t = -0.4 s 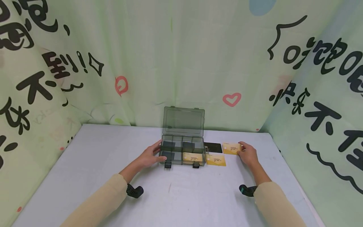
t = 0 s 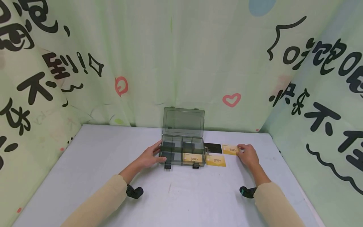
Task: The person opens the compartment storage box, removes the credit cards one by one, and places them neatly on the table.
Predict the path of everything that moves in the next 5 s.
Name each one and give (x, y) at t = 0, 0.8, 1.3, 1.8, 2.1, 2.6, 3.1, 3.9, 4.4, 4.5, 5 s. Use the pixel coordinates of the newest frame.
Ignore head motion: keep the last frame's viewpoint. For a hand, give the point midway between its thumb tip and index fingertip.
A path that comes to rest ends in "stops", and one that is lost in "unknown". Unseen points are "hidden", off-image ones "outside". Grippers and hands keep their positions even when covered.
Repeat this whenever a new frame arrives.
right hand: (242, 149) (240, 147) (235, 146) (228, 146) (222, 146) (216, 146) (211, 149) (205, 153) (204, 155) stops

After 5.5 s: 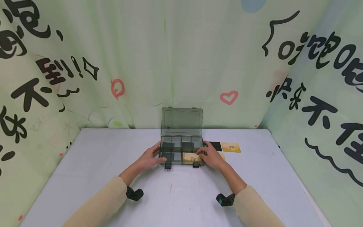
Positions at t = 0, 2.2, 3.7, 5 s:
yellow credit card: (192, 157) (199, 148) (222, 152) hidden
right hand: (203, 153) (212, 146) (234, 148) unknown

